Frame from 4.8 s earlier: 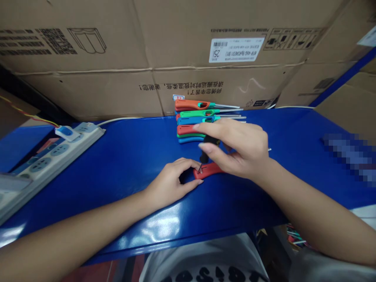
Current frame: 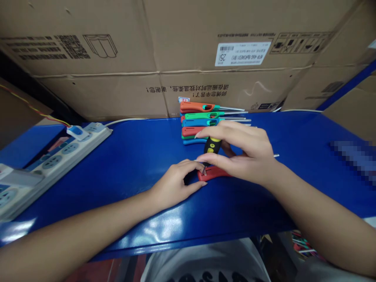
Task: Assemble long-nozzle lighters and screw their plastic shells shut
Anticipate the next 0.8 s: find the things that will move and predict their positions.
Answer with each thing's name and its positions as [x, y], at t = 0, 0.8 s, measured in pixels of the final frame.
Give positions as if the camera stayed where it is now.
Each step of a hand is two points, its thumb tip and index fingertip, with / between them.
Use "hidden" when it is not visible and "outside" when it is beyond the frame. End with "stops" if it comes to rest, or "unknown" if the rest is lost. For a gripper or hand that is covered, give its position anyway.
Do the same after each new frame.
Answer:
right hand: [198, 161]/[196, 139] [210, 146]/[195, 138]

